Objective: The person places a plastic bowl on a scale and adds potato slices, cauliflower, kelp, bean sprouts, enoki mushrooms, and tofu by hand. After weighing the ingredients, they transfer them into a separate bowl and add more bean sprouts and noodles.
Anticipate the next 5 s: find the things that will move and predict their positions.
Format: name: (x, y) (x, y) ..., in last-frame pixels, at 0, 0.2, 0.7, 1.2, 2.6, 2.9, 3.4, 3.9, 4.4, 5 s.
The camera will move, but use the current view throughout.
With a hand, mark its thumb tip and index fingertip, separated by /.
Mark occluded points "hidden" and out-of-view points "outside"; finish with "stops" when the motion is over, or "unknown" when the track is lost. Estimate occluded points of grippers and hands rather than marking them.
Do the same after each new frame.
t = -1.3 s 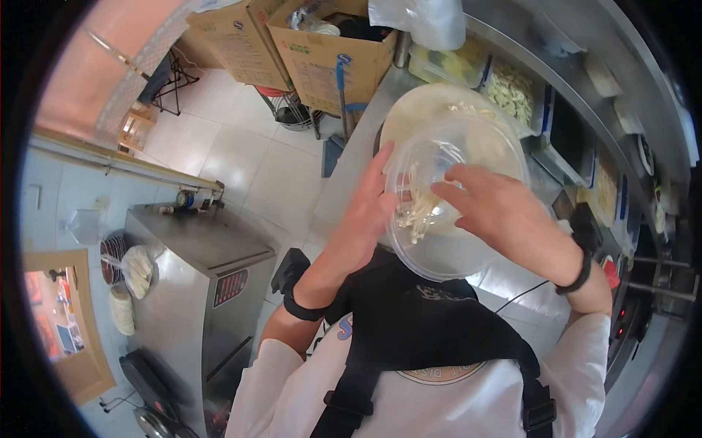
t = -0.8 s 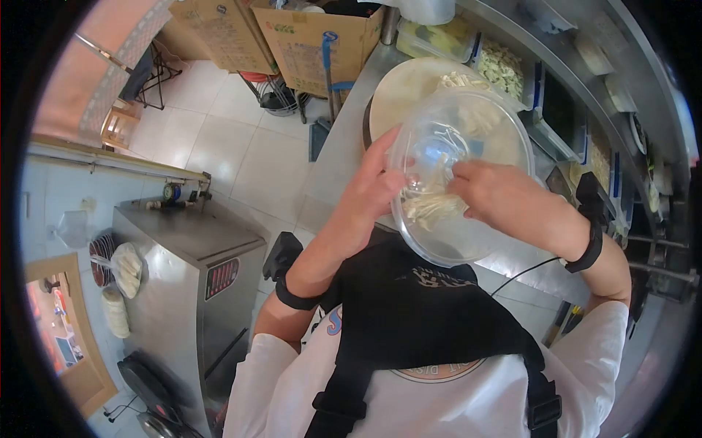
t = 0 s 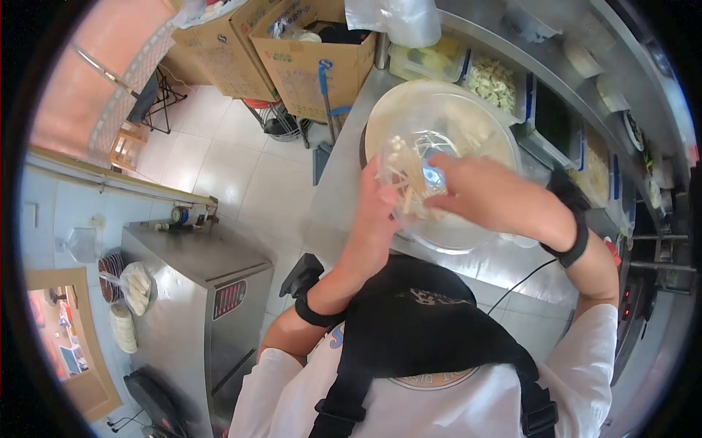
large clear plastic tub of enoki mushrooms: (444, 175) (432, 128) outside hidden hidden hidden hidden hidden hidden hidden
small bowl heaped with enoki, tofu strips and dark fungus: hidden hidden (458, 129) (458, 129) (583, 262) (587, 270) (581, 270) stops
left hand: (391, 186)/(385, 152) (364, 145)/(377, 123) (379, 175)/(379, 168) (424, 161)/(421, 157) (568, 264)/(566, 255) (567, 272)/(565, 256) (567, 274)/(564, 259) (560, 256)/(555, 253) (565, 251)/(547, 243) (564, 239)/(550, 221)
right hand: (438, 195)/(445, 170) (482, 190)/(483, 169) (494, 2)/outside (520, 204)/(521, 201) (588, 265)/(583, 261) (589, 274)/(590, 272) (577, 270)/(580, 270) (569, 263)/(571, 259) (567, 267)/(569, 261) (580, 262)/(583, 257)

